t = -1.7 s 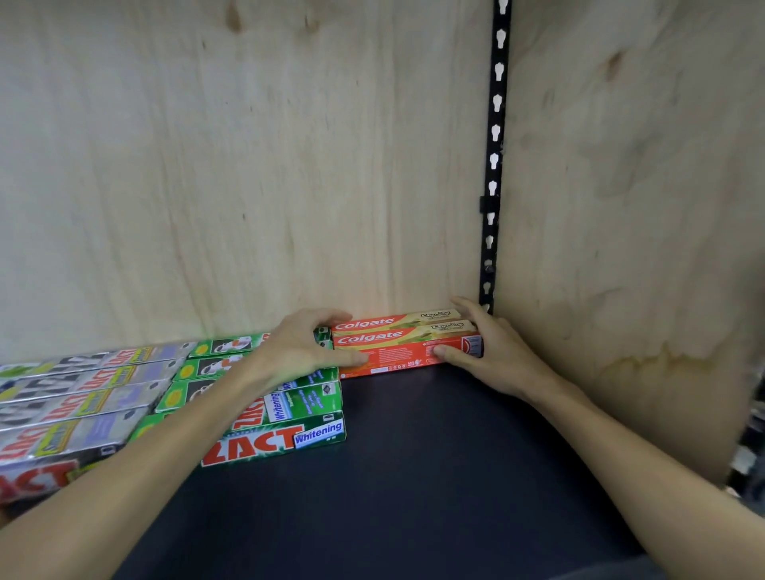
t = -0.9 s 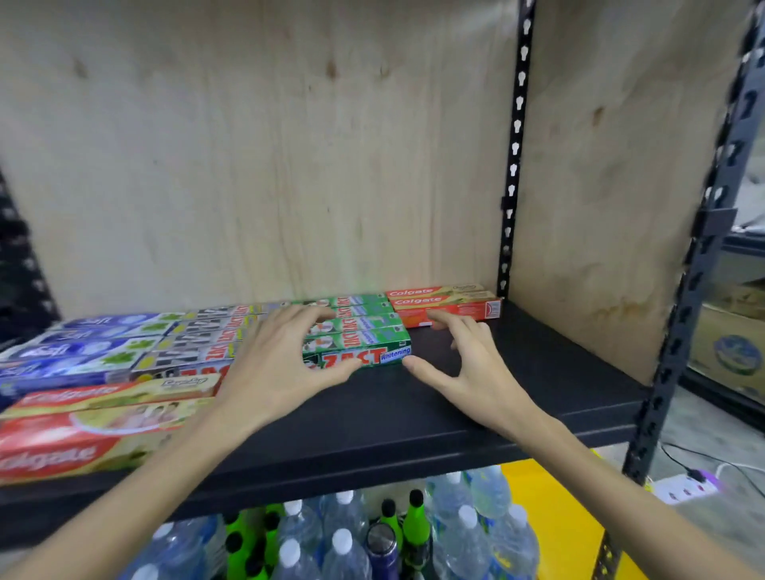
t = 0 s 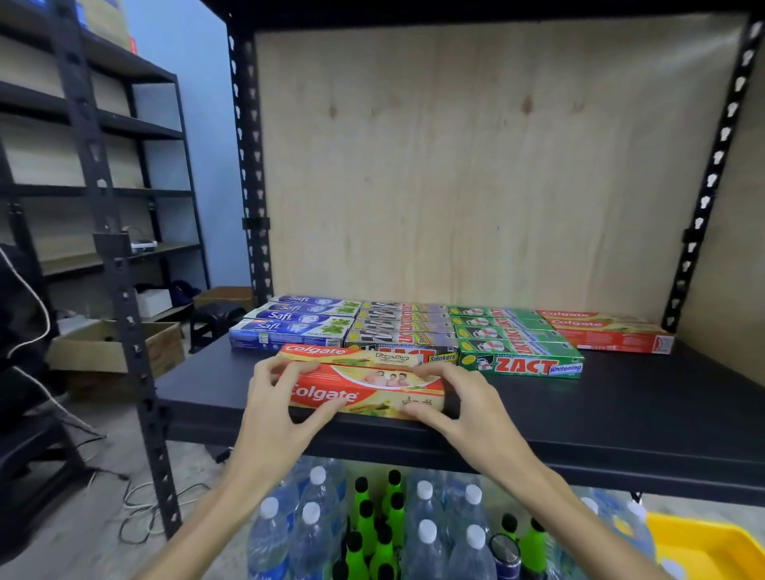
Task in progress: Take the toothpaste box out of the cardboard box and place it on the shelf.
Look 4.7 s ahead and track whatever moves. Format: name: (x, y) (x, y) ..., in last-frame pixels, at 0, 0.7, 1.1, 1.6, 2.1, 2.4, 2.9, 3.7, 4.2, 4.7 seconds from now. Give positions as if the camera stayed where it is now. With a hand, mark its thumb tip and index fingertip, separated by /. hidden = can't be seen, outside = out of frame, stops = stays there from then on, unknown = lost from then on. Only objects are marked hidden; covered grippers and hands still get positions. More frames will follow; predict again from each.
red Colgate toothpaste box: (361, 392) (535, 401) (555, 401) (551, 390) (570, 400) (654, 404) (668, 372) (621, 347) (620, 348) (629, 343)
left hand: (341, 403)/(322, 365) (473, 414)/(468, 386) (489, 380)/(485, 380) (491, 372)/(483, 352) (517, 403)/(506, 362) (606, 408)/(584, 367) (627, 369)/(603, 332) (604, 334)/(579, 315) (598, 341)/(577, 318) (611, 350)/(578, 314)
right hand: (407, 406)/(415, 372) (613, 394)/(588, 395) (624, 401)/(612, 376) (622, 404)/(614, 368) (639, 407)/(638, 374) (721, 411)/(727, 368) (712, 381)/(735, 339) (657, 352)/(666, 315) (658, 351)/(668, 319) (665, 356)/(684, 323)

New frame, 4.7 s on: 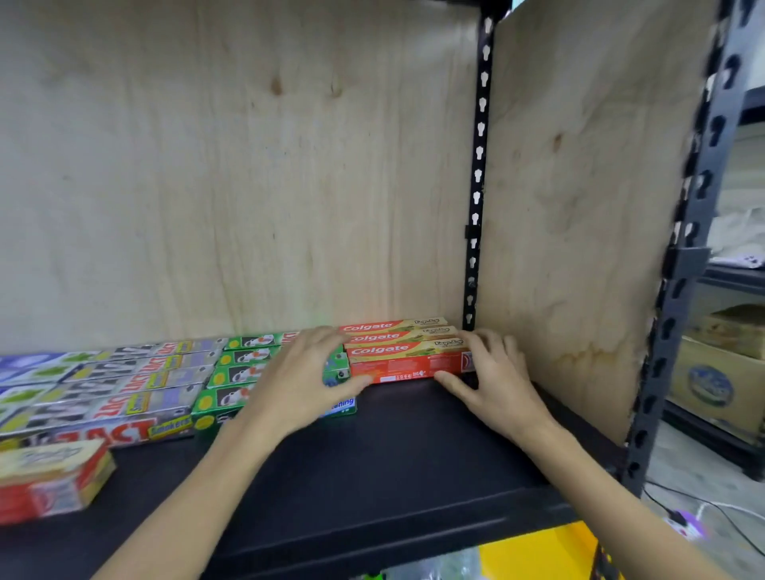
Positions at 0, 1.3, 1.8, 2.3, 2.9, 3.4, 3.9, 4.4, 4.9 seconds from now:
red Colgate toothpaste box: (48, 481) (55, 457) (231, 453) (429, 417) (426, 379) stops
left hand: (373, 377)/(352, 333) outside (58, 533)/(57, 494) (368, 451)/(349, 419) (385, 394)/(369, 366) (377, 399)/(349, 354) (375, 396)/(349, 358) (374, 394)/(344, 346) (355, 436)/(317, 360)
right hand: (439, 368)/(459, 326) outside/(68, 440) (257, 483)/(275, 427) (490, 428)/(489, 388) (459, 388)/(478, 360) (451, 379)/(475, 338) (446, 381)/(473, 338) (444, 379)/(471, 327) (426, 427)/(458, 362)

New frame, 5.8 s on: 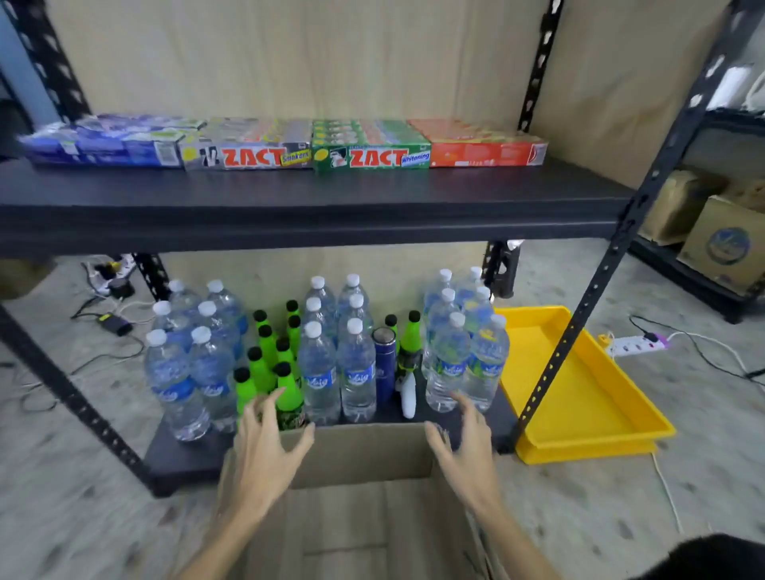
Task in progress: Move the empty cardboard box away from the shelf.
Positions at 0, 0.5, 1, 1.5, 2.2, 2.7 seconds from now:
open empty cardboard box: (359, 520) (339, 522) (323, 534) outside outside outside
left hand: (313, 426)/(284, 391) (261, 533)/(229, 478) (223, 539)/(212, 490) outside outside outside
right hand: (427, 424)/(450, 393) (425, 516)/(449, 455) (418, 525)/(427, 452) (272, 531)/(259, 458) outside outside/(18, 542)

